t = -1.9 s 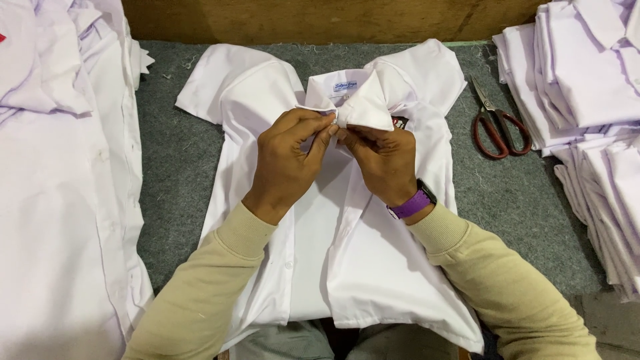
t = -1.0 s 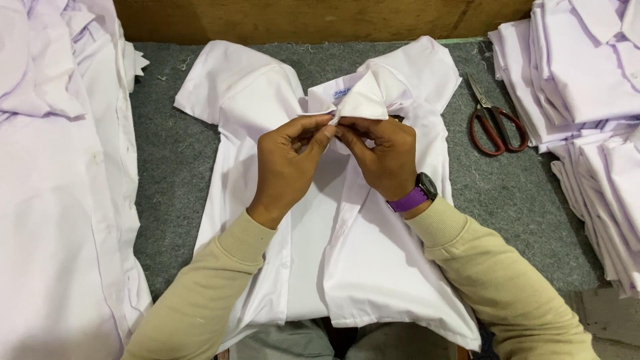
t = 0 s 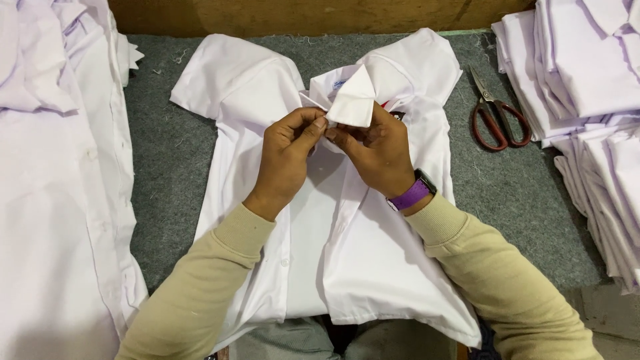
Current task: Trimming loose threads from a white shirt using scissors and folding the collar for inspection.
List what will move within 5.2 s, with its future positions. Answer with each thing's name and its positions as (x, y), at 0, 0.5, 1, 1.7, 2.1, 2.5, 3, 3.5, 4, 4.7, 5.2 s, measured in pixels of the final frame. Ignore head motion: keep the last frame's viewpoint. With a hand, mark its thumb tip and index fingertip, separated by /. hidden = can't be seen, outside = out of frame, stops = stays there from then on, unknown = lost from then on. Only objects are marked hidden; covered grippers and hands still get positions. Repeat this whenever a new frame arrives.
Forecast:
left hand: (320, 120)/(331, 124) (323, 120)/(328, 126) (320, 116)/(331, 127) (323, 119)/(329, 130) (321, 122)/(330, 134) (319, 125)/(326, 118) (301, 118)/(307, 114) (321, 149)/(316, 151) (321, 170)/(327, 159) (315, 180)/(314, 171) (303, 127)/(288, 105)
right hand: (330, 130)/(339, 118) (329, 129)/(331, 121) (327, 133)/(332, 125) (328, 133)/(335, 130) (328, 133)/(331, 122) (336, 126)/(339, 115) (338, 134)/(348, 126) (349, 148)/(334, 129) (339, 167)/(339, 152) (328, 192)/(337, 179) (361, 119)/(367, 111)

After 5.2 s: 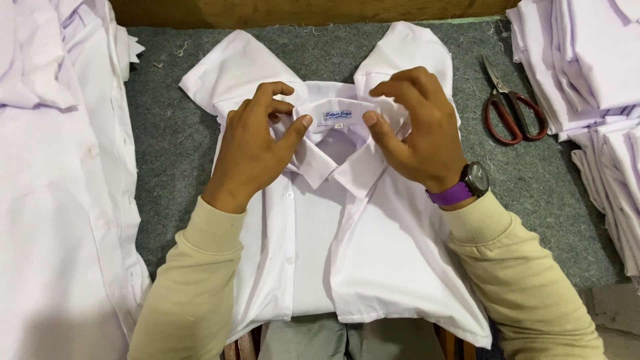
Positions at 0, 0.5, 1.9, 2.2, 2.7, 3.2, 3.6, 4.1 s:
left hand: (308, 121)/(293, 98) (313, 126)/(320, 135) (275, 115)/(269, 87) (317, 154)/(332, 142) (323, 153)/(314, 164) (313, 156)/(311, 158) (309, 137)/(309, 121) (263, 125)/(280, 108)
right hand: (369, 113)/(375, 104) (362, 127)/(352, 115) (339, 148)/(332, 144) (344, 146)/(338, 148) (339, 157)/(337, 150) (333, 161)/(331, 158) (333, 169)/(332, 169) (329, 188)/(339, 189)

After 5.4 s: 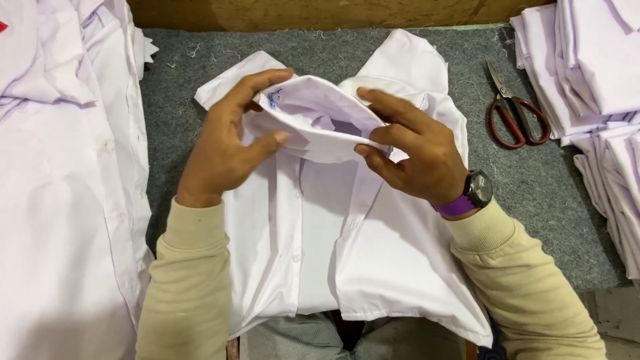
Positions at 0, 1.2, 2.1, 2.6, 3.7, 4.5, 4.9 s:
left hand: (287, 128)/(290, 78) (331, 151)/(328, 139) (320, 113)/(308, 145) (314, 103)/(290, 148) (223, 66)/(243, 116) (349, 146)/(320, 159) (346, 144)/(310, 166)
right hand: (358, 147)/(373, 140) (342, 147)/(348, 128) (322, 172)/(341, 152) (316, 165)/(345, 170) (349, 159)/(365, 157) (332, 193)/(349, 178) (333, 187)/(346, 179)

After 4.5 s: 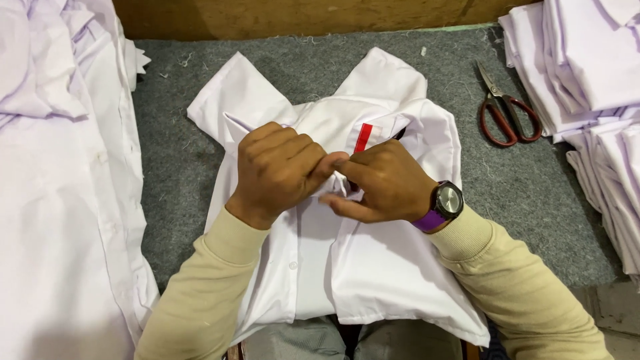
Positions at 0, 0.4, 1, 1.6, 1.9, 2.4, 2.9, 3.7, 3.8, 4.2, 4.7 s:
left hand: (339, 152)/(311, 165) (336, 150)/(302, 173) (282, 130)/(262, 156) (335, 164)/(307, 170) (260, 123)/(242, 153) (276, 133)/(273, 103) (316, 158)/(306, 138) (301, 142)/(297, 134) (317, 157)/(308, 144) (315, 148)/(315, 153) (294, 124)/(301, 137)
right hand: (324, 198)/(342, 183) (325, 192)/(338, 184) (332, 182)/(343, 188) (323, 181)/(338, 187) (317, 189)/(325, 188) (339, 154)/(336, 154) (333, 169)/(346, 164) (331, 166)/(356, 180) (332, 162)/(355, 182) (333, 164)/(337, 181) (335, 168)/(333, 178)

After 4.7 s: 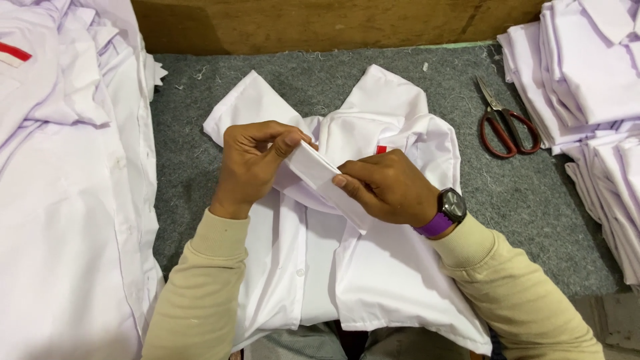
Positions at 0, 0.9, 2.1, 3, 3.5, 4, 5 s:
left hand: (301, 130)/(307, 143) (234, 119)/(236, 113) (299, 127)/(290, 108) (294, 122)/(302, 102) (300, 125)/(295, 121) (278, 129)/(294, 115) (304, 124)/(308, 104)
right hand: (339, 172)/(337, 182) (402, 106)/(398, 107) (465, 91)/(462, 59) (363, 113)/(360, 83) (364, 118)/(349, 101) (376, 111)/(355, 91) (376, 118)/(363, 93)

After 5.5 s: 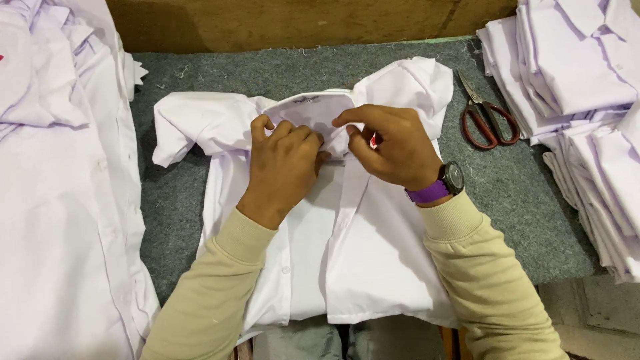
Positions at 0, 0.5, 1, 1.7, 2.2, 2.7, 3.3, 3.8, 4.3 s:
left hand: (322, 152)/(316, 146) (304, 155)/(308, 145) (300, 157)/(305, 146) (281, 117)/(278, 105) (298, 121)/(305, 121) (288, 127)/(296, 127) (293, 122)/(304, 120) (266, 137)/(286, 115) (299, 133)/(306, 115)
right hand: (354, 126)/(335, 121) (339, 144)/(329, 138) (328, 156)/(324, 148) (330, 159)/(322, 151) (339, 113)/(334, 115) (341, 102)/(335, 109) (336, 112)/(330, 115) (365, 109)/(337, 95) (361, 115)/(345, 104)

